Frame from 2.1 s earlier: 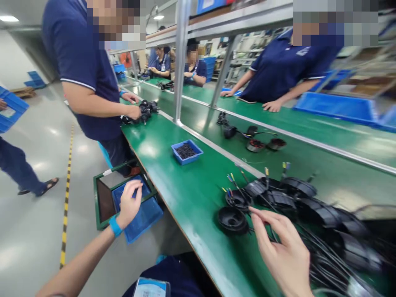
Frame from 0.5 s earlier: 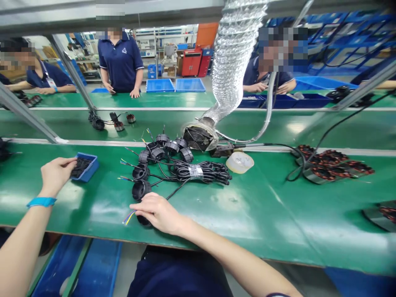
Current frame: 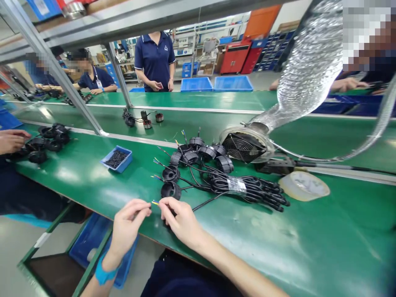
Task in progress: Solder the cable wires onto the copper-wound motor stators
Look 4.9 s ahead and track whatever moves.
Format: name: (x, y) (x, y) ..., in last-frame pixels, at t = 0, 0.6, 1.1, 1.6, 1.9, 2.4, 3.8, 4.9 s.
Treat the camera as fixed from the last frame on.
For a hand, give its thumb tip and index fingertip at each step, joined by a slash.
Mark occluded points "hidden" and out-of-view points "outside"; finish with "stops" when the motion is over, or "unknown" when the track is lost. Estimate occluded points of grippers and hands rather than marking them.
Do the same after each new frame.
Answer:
left hand: (148, 208)/(152, 207) (153, 204)/(148, 195) (153, 206)/(149, 198) (152, 206)/(148, 200) (153, 206)/(149, 200) (159, 209)/(155, 202) (155, 203)/(148, 197) (158, 207)/(157, 196)

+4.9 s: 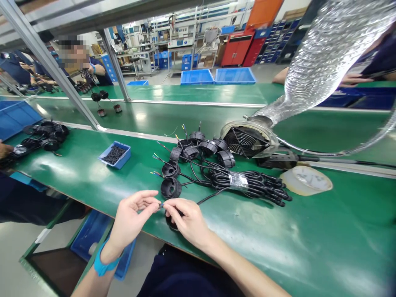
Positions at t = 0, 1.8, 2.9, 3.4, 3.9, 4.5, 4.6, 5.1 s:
bundle of black cables with round housings: (218, 173) (213, 174) (226, 166) (220, 169) (213, 172) (192, 190) (194, 191) (184, 187)
small blue bin of black sleeves: (115, 155) (109, 157) hidden hidden outside hidden hidden hidden
clear plastic wrap: (238, 180) (240, 180) hidden hidden (248, 189) (197, 199) (198, 199) (190, 189)
left hand: (158, 204)/(157, 193) (114, 169)/(116, 168) unknown
right hand: (166, 205)/(162, 210) (226, 183)/(232, 167) (222, 185)/(231, 181) unknown

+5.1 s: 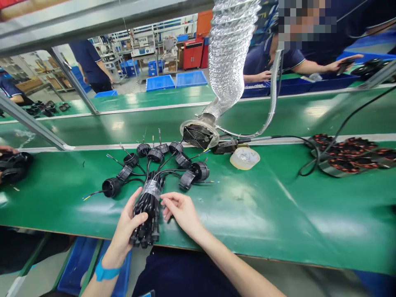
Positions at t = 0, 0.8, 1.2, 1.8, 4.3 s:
bundle of black cables with round housings: (152, 188) (146, 187) (146, 186) (146, 187) (152, 200)
clear plastic wrap: (152, 189) (147, 188) (147, 188) (147, 188) (163, 216)
left hand: (148, 210)/(142, 188) (135, 206)/(137, 191) (134, 207)/(136, 191) (132, 207)/(136, 191) (212, 273)/(215, 256)
right hand: (163, 199)/(161, 198) (159, 186)/(157, 184) (157, 186)/(157, 189) (159, 188)/(158, 187) (165, 185)/(154, 197)

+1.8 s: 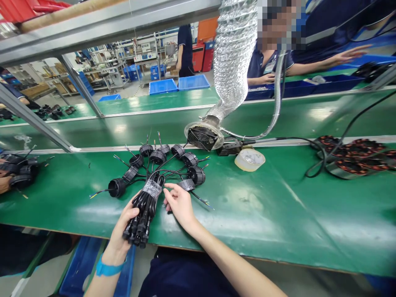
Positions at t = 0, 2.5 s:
bundle of black cables with round housings: (152, 188) (158, 201)
clear plastic wrap: (153, 189) (170, 217)
left hand: (140, 207)/(142, 192) (220, 275)/(223, 257)
right hand: (165, 189)/(163, 188) (171, 185)/(160, 198)

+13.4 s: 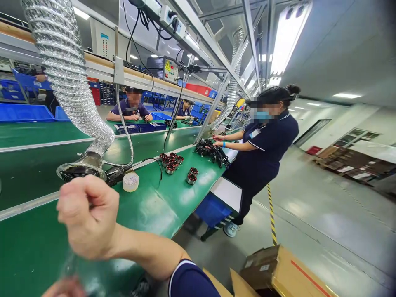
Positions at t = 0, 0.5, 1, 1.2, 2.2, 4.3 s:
clear plastic wrap: (69, 266) outside outside (3, 276) outside hidden
right hand: (57, 191)/(58, 215) outside unknown

